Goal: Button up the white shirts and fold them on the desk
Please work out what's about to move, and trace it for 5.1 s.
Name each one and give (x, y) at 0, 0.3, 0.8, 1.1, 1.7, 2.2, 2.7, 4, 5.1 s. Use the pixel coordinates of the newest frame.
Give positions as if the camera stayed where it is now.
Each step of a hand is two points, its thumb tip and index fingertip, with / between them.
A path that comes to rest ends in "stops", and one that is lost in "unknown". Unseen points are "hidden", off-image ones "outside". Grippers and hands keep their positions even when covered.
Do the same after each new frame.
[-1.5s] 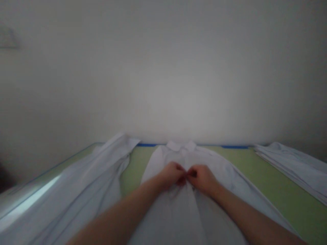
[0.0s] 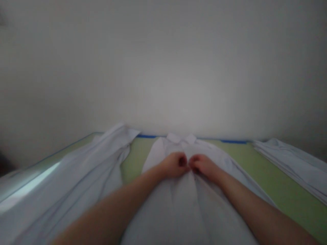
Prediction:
left hand: (189, 169)/(185, 166) (189, 178)/(189, 165) (186, 168)/(187, 153) (182, 159)/(184, 147) (184, 178)/(184, 179) (181, 172)/(181, 174) (181, 173)/(183, 174) (182, 174)/(185, 177) (180, 172)/(181, 169)
right hand: (192, 167)/(191, 167) (190, 170)/(190, 170) (189, 172)/(189, 167) (191, 165)/(191, 163) (189, 166)/(183, 165) (194, 159)/(192, 160) (186, 172)/(184, 164) (190, 171)/(193, 175) (189, 174)/(189, 176)

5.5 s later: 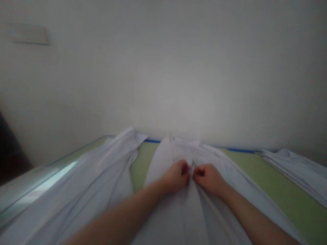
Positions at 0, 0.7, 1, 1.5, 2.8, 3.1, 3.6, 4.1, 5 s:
left hand: (186, 176)/(187, 173) (187, 176)/(187, 173) (186, 176)/(187, 173) (187, 175)/(187, 172) (189, 175)/(189, 170) (190, 176)/(189, 170) (189, 176)/(189, 170) (191, 175)/(189, 170) (194, 173)/(192, 170)
right hand: (196, 177)/(196, 181) (195, 178)/(195, 182) (195, 179)/(195, 183) (195, 178)/(195, 181) (193, 178)/(191, 177) stops

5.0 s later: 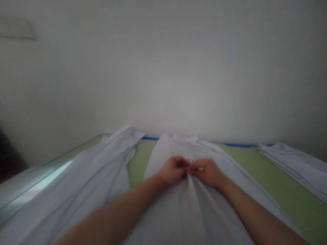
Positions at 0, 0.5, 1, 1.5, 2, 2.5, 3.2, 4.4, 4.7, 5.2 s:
white button-up shirt: (190, 189) (190, 189) (190, 188) (191, 188) (192, 192) (189, 190) (195, 184) (196, 186) (195, 185) (202, 189)
left hand: (191, 170)/(189, 168) (189, 171)/(186, 166) (186, 169)/(185, 162) (187, 169)/(186, 165) (192, 186)/(188, 179) (186, 190)/(194, 182) (180, 226)/(182, 217) (172, 209)/(177, 203) (177, 209)/(180, 207) (193, 225)/(196, 214)
right hand: (190, 173)/(190, 173) (191, 173)/(191, 173) (190, 172)/(193, 172) (193, 172)/(193, 174) (193, 172)/(193, 174) (193, 200)/(200, 202) (197, 215)/(196, 216) (182, 224)/(180, 220) (192, 221)/(189, 225) (228, 210)/(231, 212)

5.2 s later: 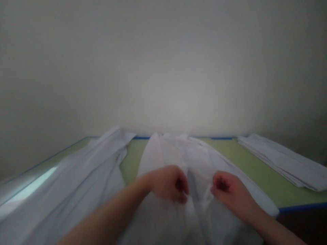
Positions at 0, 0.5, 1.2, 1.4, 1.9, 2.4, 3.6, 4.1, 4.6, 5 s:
white button-up shirt: (191, 176) (195, 184) (196, 194) (197, 197) (200, 202) (201, 204) (202, 205) (202, 207) stops
left hand: (185, 205)/(187, 198) (190, 210)/(191, 208) (188, 227)/(188, 225) (191, 231)/(192, 230) (201, 243)/(193, 244) (200, 239)/(198, 244) (198, 244)/(200, 232) outside/(198, 239) outside outside/(199, 241)
right hand: (213, 189)/(215, 190) (238, 201)/(229, 199) (213, 233)/(215, 238) (206, 239)/(205, 240) (214, 237)/(208, 231) (219, 241)/(212, 235) outside/(202, 241) outside outside outside

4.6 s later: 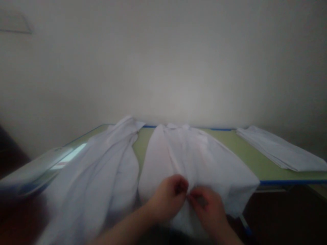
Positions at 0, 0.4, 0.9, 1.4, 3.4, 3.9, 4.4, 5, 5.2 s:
white button-up shirt: (190, 167) (191, 168) (191, 170) (191, 172) (187, 172) (187, 167) (187, 160) (182, 154) (182, 156)
left hand: (183, 196)/(187, 191) (183, 193)/(186, 186) (184, 196)/(185, 194) (173, 176)/(161, 176) (112, 137)/(112, 136) unknown
right hand: (190, 197)/(189, 197) (189, 197)/(188, 197) (190, 197)/(191, 202) (227, 169)/(228, 166) unknown

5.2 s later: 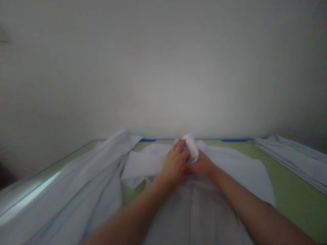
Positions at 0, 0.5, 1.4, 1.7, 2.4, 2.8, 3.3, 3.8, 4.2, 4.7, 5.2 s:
white button-up shirt: (194, 192) (193, 194) (191, 194) (191, 195) (189, 196) stops
left hand: (190, 164)/(192, 157) (186, 158)/(194, 152) (182, 149)/(182, 150) (182, 151)/(181, 152) (185, 159)/(184, 154) (184, 155)/(181, 151) (181, 151)/(180, 148) (180, 152)/(182, 149) (182, 153)/(185, 151) stops
right hand: (184, 168)/(180, 151) (186, 162)/(181, 157) (186, 156)/(187, 147) (187, 155)/(183, 147) (186, 158)/(185, 157) (185, 156)/(183, 157) (185, 154)/(186, 148) (187, 153)/(188, 148) (188, 153)/(187, 151) (187, 155)/(182, 152) (187, 155)/(185, 155)

